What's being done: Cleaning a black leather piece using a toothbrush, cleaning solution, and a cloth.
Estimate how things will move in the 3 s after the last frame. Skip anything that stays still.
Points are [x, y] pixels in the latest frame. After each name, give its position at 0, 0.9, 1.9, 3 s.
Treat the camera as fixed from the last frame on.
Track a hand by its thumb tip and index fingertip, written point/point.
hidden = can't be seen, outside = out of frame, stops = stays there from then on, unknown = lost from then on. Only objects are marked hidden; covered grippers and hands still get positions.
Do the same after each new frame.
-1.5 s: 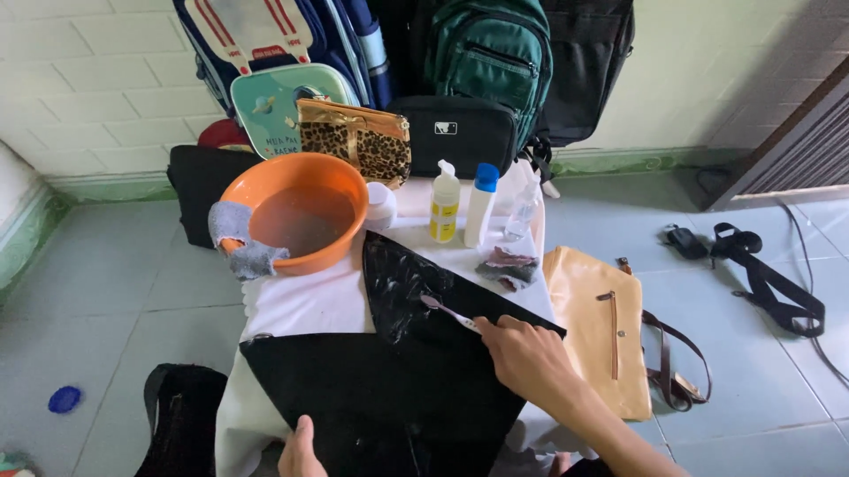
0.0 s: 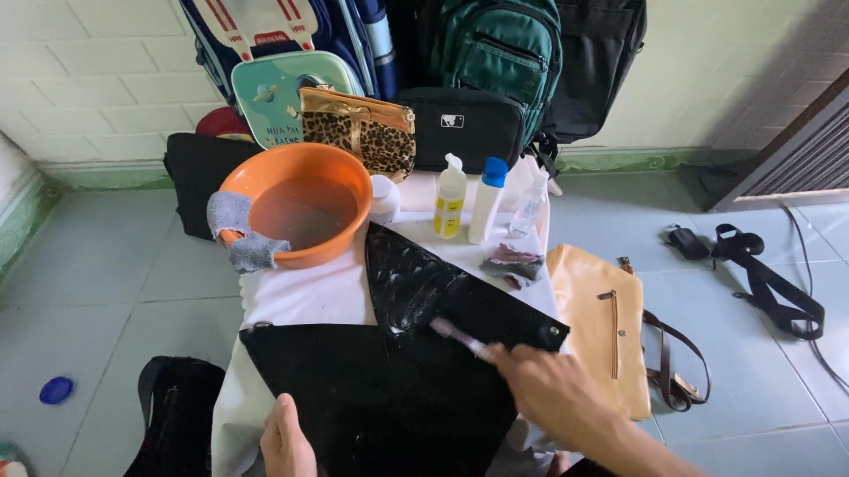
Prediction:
pink and white toothbrush: [466, 341] [506, 341] [481, 326] [484, 296]
left hand: [278, 400]/[298, 406] [271, 402]/[279, 408] stops
right hand: [509, 367]/[498, 346] [547, 362]/[539, 360] [519, 358]/[509, 334] [512, 338]/[510, 302]

